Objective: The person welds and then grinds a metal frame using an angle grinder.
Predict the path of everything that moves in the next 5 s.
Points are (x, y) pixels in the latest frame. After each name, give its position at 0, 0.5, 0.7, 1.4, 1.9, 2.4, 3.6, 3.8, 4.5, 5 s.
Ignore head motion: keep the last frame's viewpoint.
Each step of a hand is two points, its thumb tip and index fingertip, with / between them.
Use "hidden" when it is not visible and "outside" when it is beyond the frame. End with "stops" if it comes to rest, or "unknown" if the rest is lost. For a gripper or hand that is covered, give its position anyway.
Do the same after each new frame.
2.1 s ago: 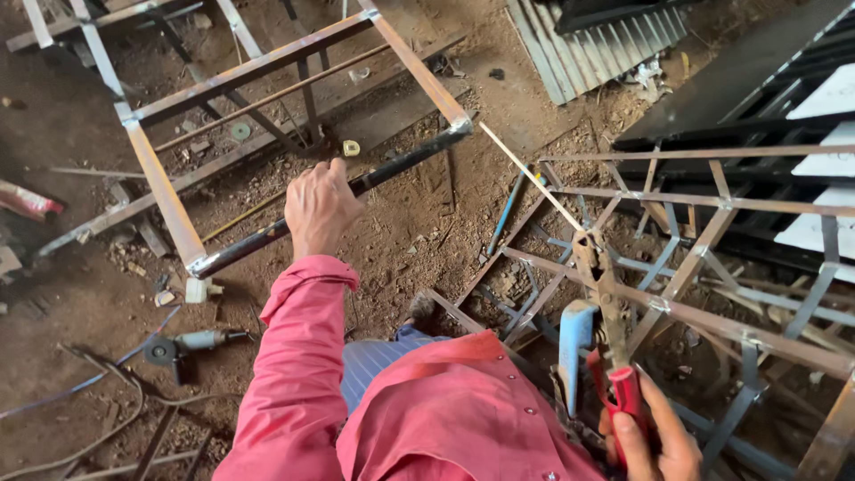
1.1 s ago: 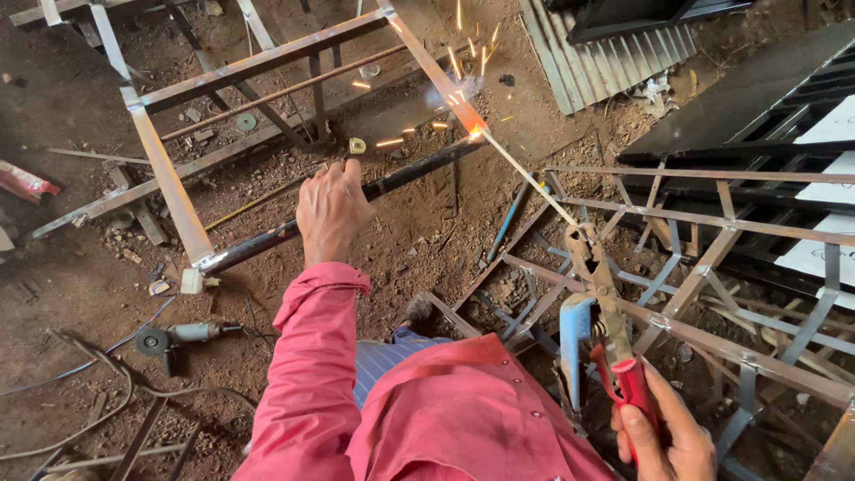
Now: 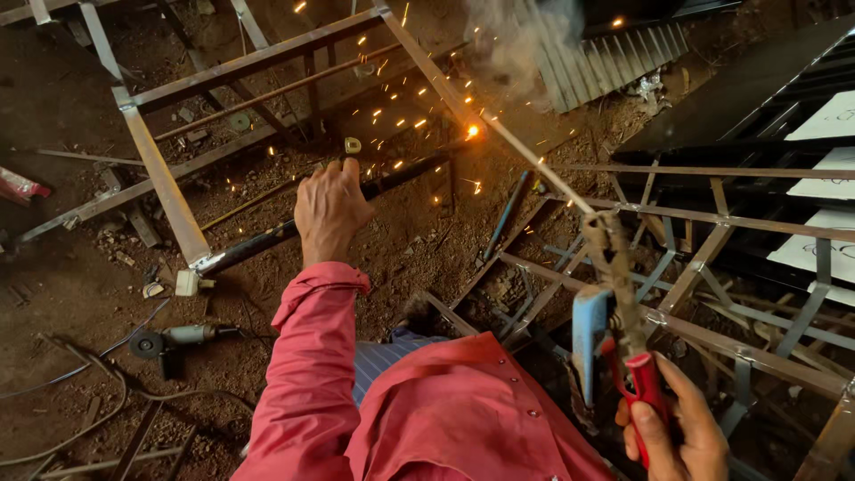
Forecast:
red-handled welding electrode holder: (631, 327) (625, 323) (624, 322) (623, 318) (625, 320) (620, 320) (631, 325) (632, 301) (640, 277) (520, 236)
left hand: (352, 191)/(348, 175) (364, 197)/(349, 177) (365, 202)/(348, 179) (349, 188)/(350, 176) (383, 213)/(349, 181) (369, 193)/(349, 178) (389, 219)/(375, 202) (488, 423)/(484, 390) outside outside/(358, 453)
right hand: (643, 402)/(658, 359) (644, 406)/(652, 359) (646, 406)/(652, 358) (643, 404)/(651, 351) (651, 401)/(657, 359) (645, 400)/(651, 355) (620, 385)/(618, 370) (624, 360)/(628, 339) (606, 369)/(612, 339) outside/(361, 432)

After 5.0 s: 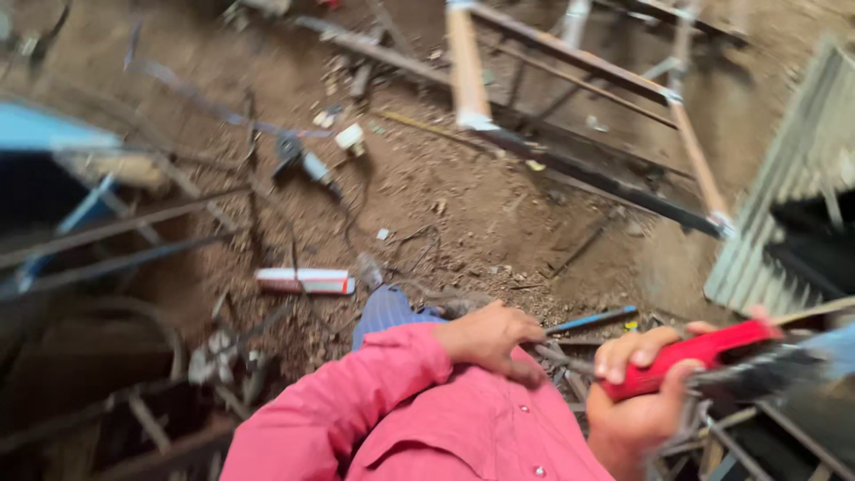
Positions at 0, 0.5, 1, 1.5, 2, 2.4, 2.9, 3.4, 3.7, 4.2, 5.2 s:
red-handled welding electrode holder: (748, 347) (603, 191) (407, 196) (219, 302) (201, 348) (252, 361) (292, 357) (321, 365) (321, 365) (321, 365) hidden
grey angle grinder: (305, 159) (305, 159) (305, 159) (305, 159) (305, 159) (305, 159) (305, 159) (305, 159) (305, 159) (304, 203) (442, 284)
left hand: (537, 378)/(541, 344) (214, 308)/(216, 307) (76, 456)/(78, 465) outside (66, 408)/(79, 418) (190, 414)/(198, 419) (241, 384)/(246, 380) (279, 371)/(280, 370) (273, 363)/(272, 365) (244, 336)/(235, 333) (428, 303)/(456, 285)
right hand: (697, 370)/(686, 336) (353, 195)/(373, 163) (306, 188)/(307, 197) (357, 225)/(359, 225) (376, 234)/(387, 229) (401, 219)/(411, 213) (423, 237)/(433, 236) (303, 227)/(305, 196) (250, 219)/(260, 194) (275, 215)/(288, 197) (437, 296)/(444, 258)

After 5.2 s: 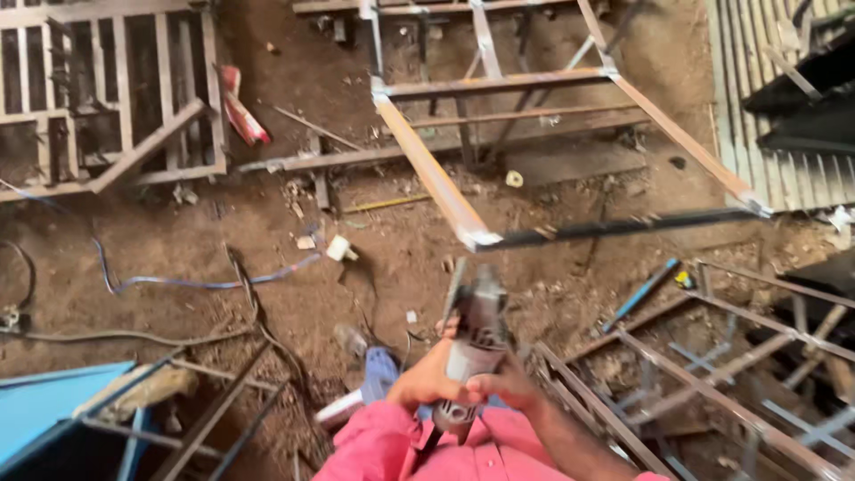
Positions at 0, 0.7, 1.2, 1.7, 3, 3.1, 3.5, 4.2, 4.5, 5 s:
grey angle grinder: (474, 345) outside outside outside outside outside outside outside outside outside
left hand: (472, 391)/(490, 350) (714, 474)/(725, 412) outside outside/(840, 436) outside/(850, 310) outside/(853, 304) outside (854, 280)/outside stops
right hand: (477, 375)/(463, 327) (755, 412)/(820, 413) outside outside (854, 280)/outside (846, 287)/outside outside (845, 291)/outside (845, 292)/outside (837, 290)/outside

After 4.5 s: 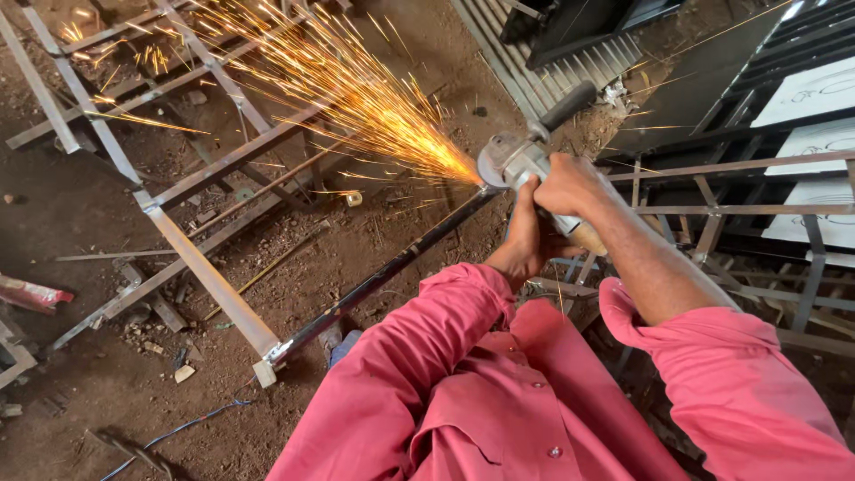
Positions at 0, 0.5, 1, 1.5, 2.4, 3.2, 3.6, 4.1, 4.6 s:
grey angle grinder: (533, 180) (527, 181) (531, 185) (533, 185) (505, 245) (492, 258) (491, 260) (493, 292) (459, 291)
left hand: (529, 178)/(571, 196) (524, 181)/(567, 198) (529, 182)/(569, 202) (532, 186)/(569, 207) (511, 314)/(489, 275) (496, 328)/(467, 293) (491, 324)/(461, 290) (498, 361)/(466, 315) (479, 358)/(456, 319)
right hand: (536, 186)/(556, 174) (529, 189)/(548, 175) (536, 191)/(557, 178) (537, 194)/(558, 181) (486, 263)/(492, 254) (479, 273)/(478, 264) (481, 274)/(470, 268) (540, 275)/(563, 263) (483, 276)/(483, 277)

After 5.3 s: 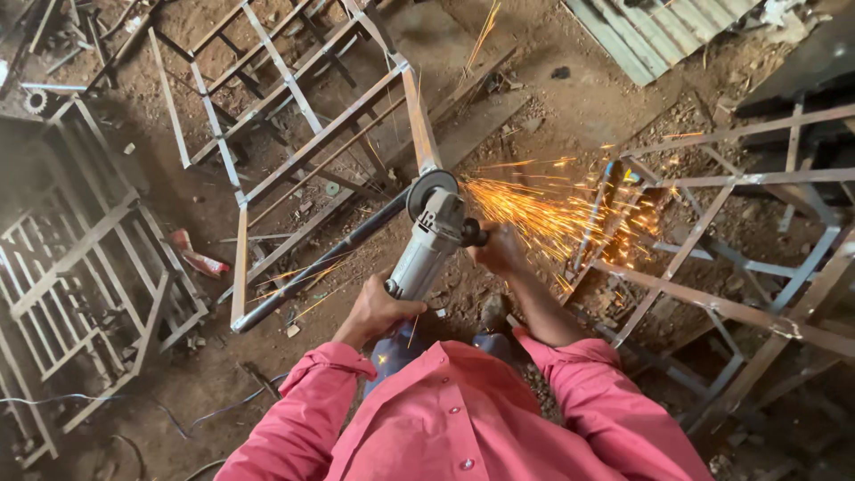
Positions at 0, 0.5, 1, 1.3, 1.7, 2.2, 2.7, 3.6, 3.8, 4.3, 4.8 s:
grey angle grinder: (427, 244) (449, 249) (456, 261) (461, 257) (436, 274) (442, 271) (449, 268) (416, 274) (414, 271) (419, 271) (406, 282)
left hand: (421, 308)/(409, 272) (436, 309)/(427, 286) (437, 327)/(437, 292) (449, 324)/(423, 271) (445, 333)/(412, 307) (469, 317)/(426, 325) (468, 316)/(430, 319) (436, 327)/(420, 313) (428, 326)/(420, 318) (434, 318)/(420, 315) (417, 337)/(403, 331)
right hand: (471, 241)/(466, 240) (489, 255)/(497, 234) (506, 264)/(509, 242) (507, 261)/(511, 241) (478, 259)/(476, 244) (467, 263)/(469, 257) (470, 263)/(467, 264) (460, 238)/(461, 228) (456, 232)/(463, 222) (474, 234)/(480, 223) (450, 246)/(452, 236)

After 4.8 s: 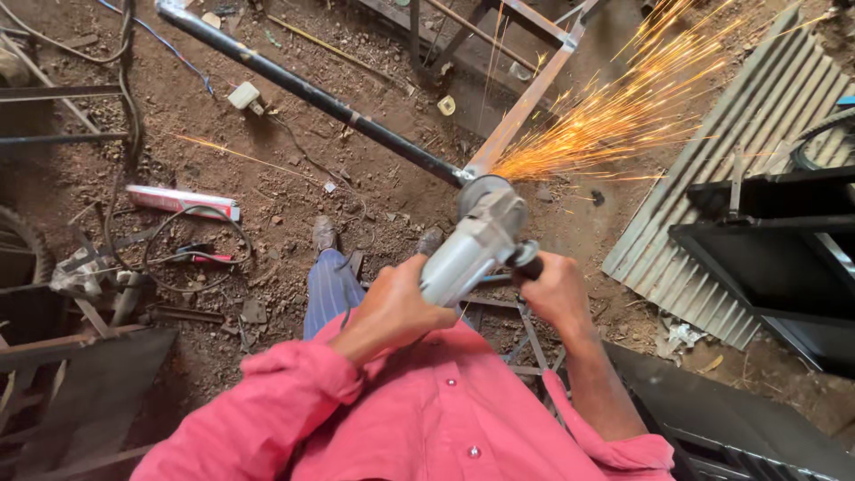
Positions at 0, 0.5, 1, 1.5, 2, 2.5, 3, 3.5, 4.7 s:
grey angle grinder: (470, 249) (471, 247) (481, 252) (500, 265) (482, 252) (474, 253) (497, 230) (496, 211) (474, 222)
left hand: (451, 318)/(431, 281) (452, 319)/(430, 273) (439, 315)/(428, 264) (443, 309)/(460, 263) (434, 273)/(469, 243) (437, 269)/(468, 242) (461, 255)/(507, 228) (466, 233)/(510, 206) (424, 256)/(440, 206)
right hand: (517, 269)/(524, 262) (521, 271)/(525, 262) (519, 279)/(532, 276) (512, 292)/(522, 287) (476, 274)/(487, 274) (460, 271)/(468, 272) (476, 232)/(478, 232) (475, 206)/(481, 197) (499, 253)/(506, 252)

